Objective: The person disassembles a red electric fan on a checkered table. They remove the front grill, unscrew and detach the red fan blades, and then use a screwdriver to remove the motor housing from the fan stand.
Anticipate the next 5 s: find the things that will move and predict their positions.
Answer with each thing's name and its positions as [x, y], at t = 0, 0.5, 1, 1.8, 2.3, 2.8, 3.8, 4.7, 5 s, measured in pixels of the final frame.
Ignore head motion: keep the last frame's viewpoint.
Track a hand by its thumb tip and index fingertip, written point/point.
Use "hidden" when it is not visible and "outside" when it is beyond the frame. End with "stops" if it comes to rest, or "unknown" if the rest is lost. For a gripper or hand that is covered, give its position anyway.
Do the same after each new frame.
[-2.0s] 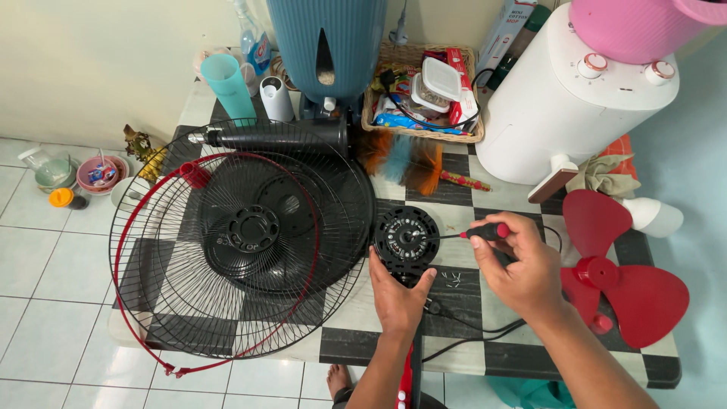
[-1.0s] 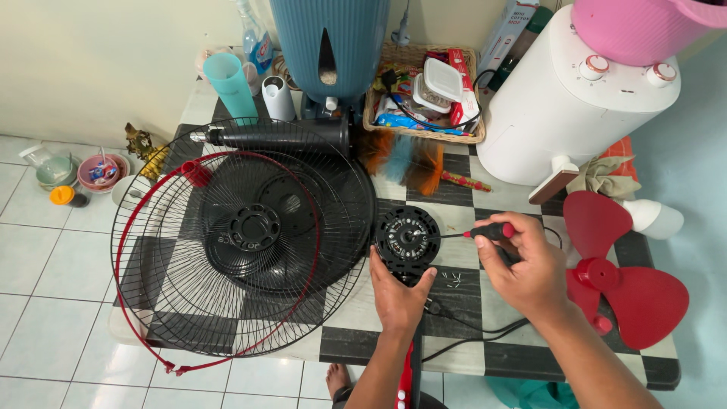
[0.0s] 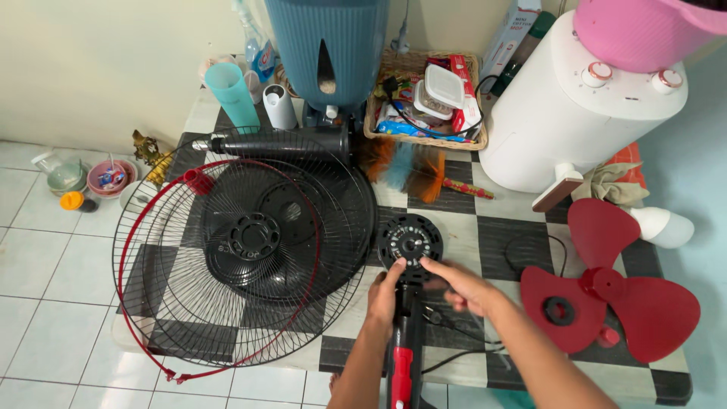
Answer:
black fan motor with red control column: [410, 254] [421, 249] [438, 251] [427, 227] [457, 251] [463, 263] [465, 306] [479, 309] [477, 312]
black and red screwdriver: [468, 309] [470, 318] [485, 311] [523, 292] hidden hidden outside outside outside
left hand: [399, 263]/[400, 270] [408, 260]/[413, 259] [432, 289]/[429, 263] [371, 280]/[389, 248] [358, 264]/[393, 233] [357, 246]/[382, 239] [505, 384]/[476, 222] [542, 370]/[491, 233] [538, 373]/[492, 235]
right hand: [426, 261]/[424, 272] [433, 262]/[437, 286] [453, 290]/[445, 284] [488, 287]/[483, 247] [514, 320]/[525, 197] [496, 357]/[531, 212] outside unknown

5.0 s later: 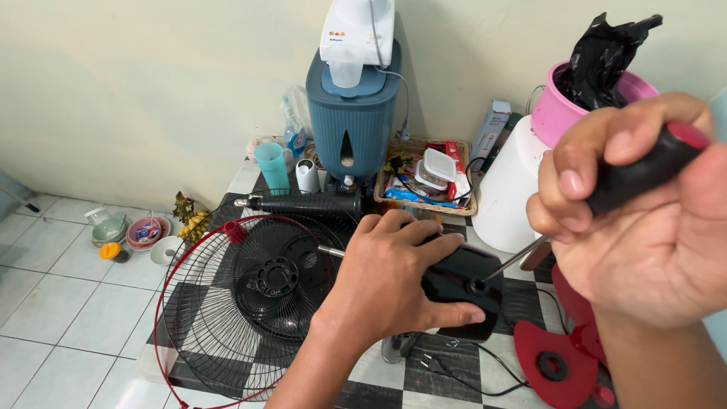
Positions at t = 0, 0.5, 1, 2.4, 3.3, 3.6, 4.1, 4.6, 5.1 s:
black fan motor with red control column: [443, 286] [441, 282] [452, 290] [435, 256] [434, 254] stops
black and red screwdriver: [602, 199] [595, 197] [567, 231] [533, 158] [536, 158] [539, 152] [527, 149] [583, 123] [501, 230]
small black oscillation knob: [478, 285] [478, 285] [478, 285] [478, 285] [478, 285] [478, 285] [478, 285] [478, 285] [472, 243]
left hand: [479, 322]/[451, 241] [478, 315]/[449, 238] [487, 332]/[456, 247] [468, 287]/[440, 217] [465, 284]/[434, 217] [467, 283]/[434, 215] [468, 284]/[437, 214] [468, 282]/[438, 212] [471, 283]/[445, 218]
right hand: outside/[627, 180] [719, 151]/[621, 175] [617, 220]/[617, 142] [554, 136]/[581, 68] [541, 129]/[560, 57] [565, 110]/[602, 54] [538, 114]/[564, 46] [630, 83]/[683, 6] [470, 260]/[463, 224]

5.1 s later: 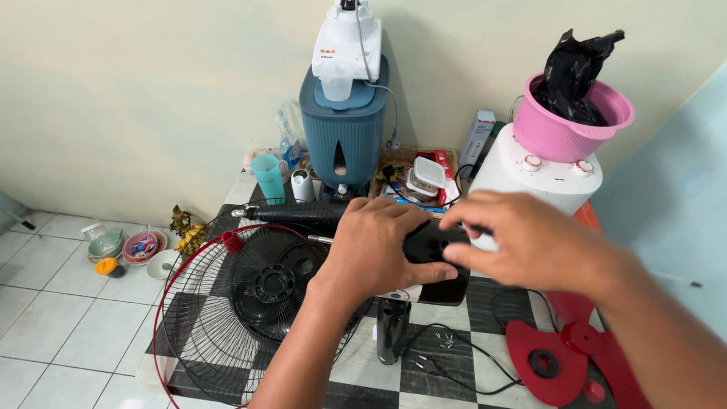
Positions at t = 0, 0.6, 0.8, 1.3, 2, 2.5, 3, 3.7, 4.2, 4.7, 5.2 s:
black fan motor with red control column: [420, 250] [417, 251] [419, 252] [417, 249] [425, 249] [434, 256] [439, 270] [435, 238] [429, 240] [443, 241] [427, 238]
black and red screwdriver: [477, 229] [479, 229] [491, 218] [539, 239] [490, 384] [508, 354] [491, 322] [468, 275] [486, 253] [509, 227] [538, 192]
small black oscillation knob: [450, 241] [454, 231] [461, 223] [501, 246] [483, 335] hidden hidden [481, 335] stops
small dark screw: [695, 284] [670, 273] [675, 274] hidden hidden hidden hidden hidden hidden hidden hidden
left hand: [452, 279]/[428, 220] [449, 278]/[426, 222] [449, 279]/[425, 221] [450, 274]/[421, 215] [455, 277]/[434, 213] [464, 282]/[440, 218] [475, 293]/[445, 220] [416, 299]/[403, 234] [438, 294]/[436, 266] [456, 297]/[455, 267] [449, 289]/[445, 267]
right hand: [450, 258]/[444, 225] [460, 243]/[445, 223] [467, 233]/[453, 213] [514, 247]/[506, 233] [484, 336]/[484, 338] [487, 298]/[487, 303] [458, 332]/[458, 237] [496, 237]/[463, 218] [481, 220]/[447, 206] [464, 216]/[440, 209] [565, 174]/[555, 168]

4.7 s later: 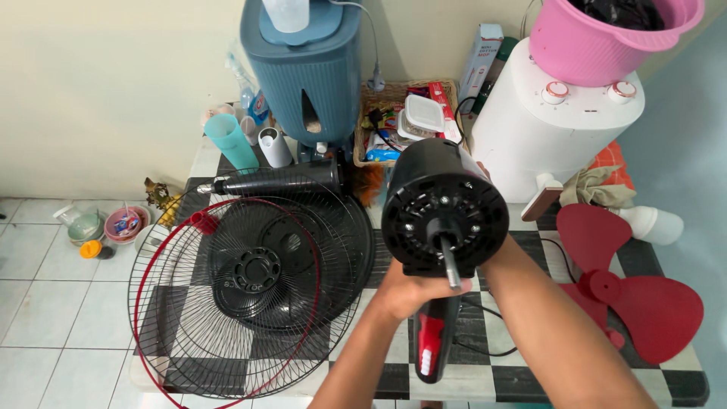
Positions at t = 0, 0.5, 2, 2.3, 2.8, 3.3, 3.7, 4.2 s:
black fan motor with red control column: [443, 212] [423, 215] [426, 239] stops
black and red screwdriver: [531, 193] [579, 146] [612, 344] [603, 343] [570, 345] [566, 340] stops
left hand: [466, 289]/[461, 246] [456, 279]/[448, 249] [455, 303]/[451, 279] [456, 302]/[451, 280] [453, 302]/[450, 285] [453, 304]/[447, 287] stops
right hand: [468, 175]/[437, 168] [625, 116]/[608, 107] [638, 384]/[673, 342] [627, 381]/[653, 344] [608, 392]/[655, 365] [605, 393]/[662, 350] [616, 396]/[621, 362] [616, 387]/[651, 348]

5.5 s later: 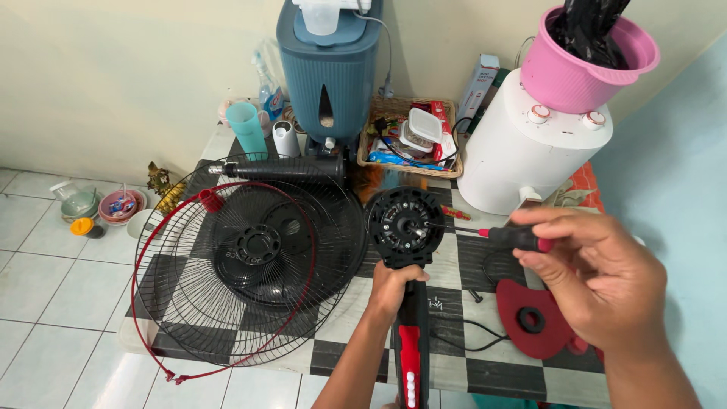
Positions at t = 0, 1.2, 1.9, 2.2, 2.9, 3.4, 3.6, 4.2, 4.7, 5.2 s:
black fan motor with red control column: [404, 227] [412, 236] [415, 238] [414, 237] [409, 239] [403, 237] [402, 237] [402, 232] stops
black and red screwdriver: [498, 235] [518, 241] [525, 253] [523, 247] [518, 248] [499, 243] [492, 241] [493, 224] [477, 236] [477, 251]
left hand: [422, 276]/[421, 269] [424, 287]/[425, 281] [428, 289]/[428, 284] [426, 287]/[429, 284] [424, 287]/[425, 283] [415, 286]/[417, 277] [411, 286]/[414, 280] [415, 278]/[418, 271] [419, 272]/[421, 267] [421, 270]/[422, 267]
right hand: [530, 256]/[544, 232] [543, 249]/[548, 229] [526, 264]/[541, 238] [531, 265]/[536, 235] [511, 261]/[530, 224] [501, 257]/[509, 223] [500, 250]/[510, 221] [502, 235]/[500, 216] [435, 226]/[440, 223] [428, 229]/[436, 225]

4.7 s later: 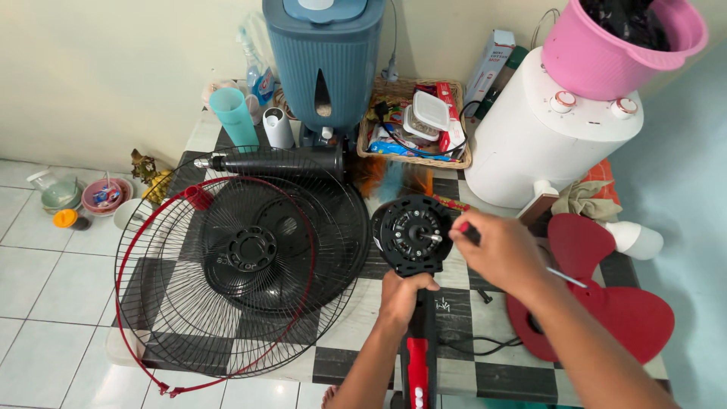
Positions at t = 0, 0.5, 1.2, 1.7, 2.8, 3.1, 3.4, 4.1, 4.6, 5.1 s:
black and red screwdriver: [500, 248] [496, 261] [524, 213] [515, 221] [499, 221] [497, 221] [492, 216] [495, 206] [380, 286] [311, 228]
left hand: [432, 284]/[433, 277] [435, 282]/[434, 277] [429, 281]/[430, 273] [429, 278]/[428, 274] [429, 277]/[429, 275] [429, 277]/[430, 276] [428, 275]/[428, 274] [426, 274]/[425, 274] [428, 259]/[430, 263] [426, 264]/[433, 261]
right hand: [452, 235]/[457, 231] [441, 236]/[450, 230] [522, 197]/[521, 192] [522, 223]/[521, 208] [502, 224]/[502, 210] [500, 224]/[500, 208] [502, 230]/[519, 194] [527, 214]/[516, 179] [426, 258]/[430, 255] [435, 261]/[437, 253]

